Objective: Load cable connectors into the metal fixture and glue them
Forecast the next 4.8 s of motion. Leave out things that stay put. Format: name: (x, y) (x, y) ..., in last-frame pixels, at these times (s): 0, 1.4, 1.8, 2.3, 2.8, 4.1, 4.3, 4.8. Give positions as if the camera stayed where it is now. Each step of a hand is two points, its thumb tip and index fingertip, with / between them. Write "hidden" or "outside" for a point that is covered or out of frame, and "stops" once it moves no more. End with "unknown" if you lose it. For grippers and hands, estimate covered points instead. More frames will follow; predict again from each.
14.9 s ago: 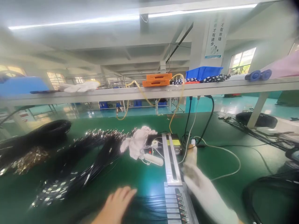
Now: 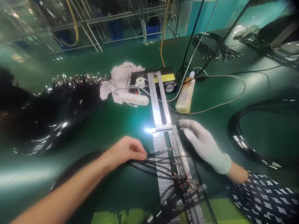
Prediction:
bundle of black cables with connectors: (133, 162) (141, 158) (139, 161) (140, 159) (142, 158) (143, 161) stops
left hand: (147, 156)/(144, 155) (154, 138)/(159, 140) (152, 152)/(158, 146) (151, 144)/(155, 145) (152, 141)/(159, 142) (151, 146)/(152, 147) (151, 144)/(152, 148) (152, 148)/(156, 146)
right hand: (185, 129)/(179, 125) (181, 130)/(176, 130) (182, 135)/(177, 134) (184, 135)/(179, 133) (184, 135)/(178, 133) (185, 138)/(181, 138) stops

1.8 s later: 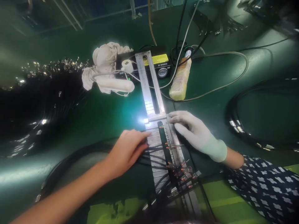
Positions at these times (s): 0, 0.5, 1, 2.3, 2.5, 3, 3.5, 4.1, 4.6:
bundle of black cables with connectors: (131, 154) (131, 152) (133, 151) (135, 154) (135, 154) (136, 154) (136, 154) (126, 168) (127, 161)
left hand: (145, 143)/(151, 137) (143, 136)/(148, 136) (143, 132)/(151, 132) (142, 138)/(145, 139) (143, 136)/(145, 139) (143, 140)/(149, 137) (142, 140)/(151, 137) (124, 161)/(126, 163) (123, 153)/(123, 156)
right hand: (176, 124)/(171, 124) (178, 124)/(173, 122) (178, 124)/(172, 122) (179, 127)/(175, 127) (179, 127)/(174, 126) (179, 127)/(175, 126) (179, 126)/(175, 126) (174, 172)/(166, 173) (179, 157)/(171, 159)

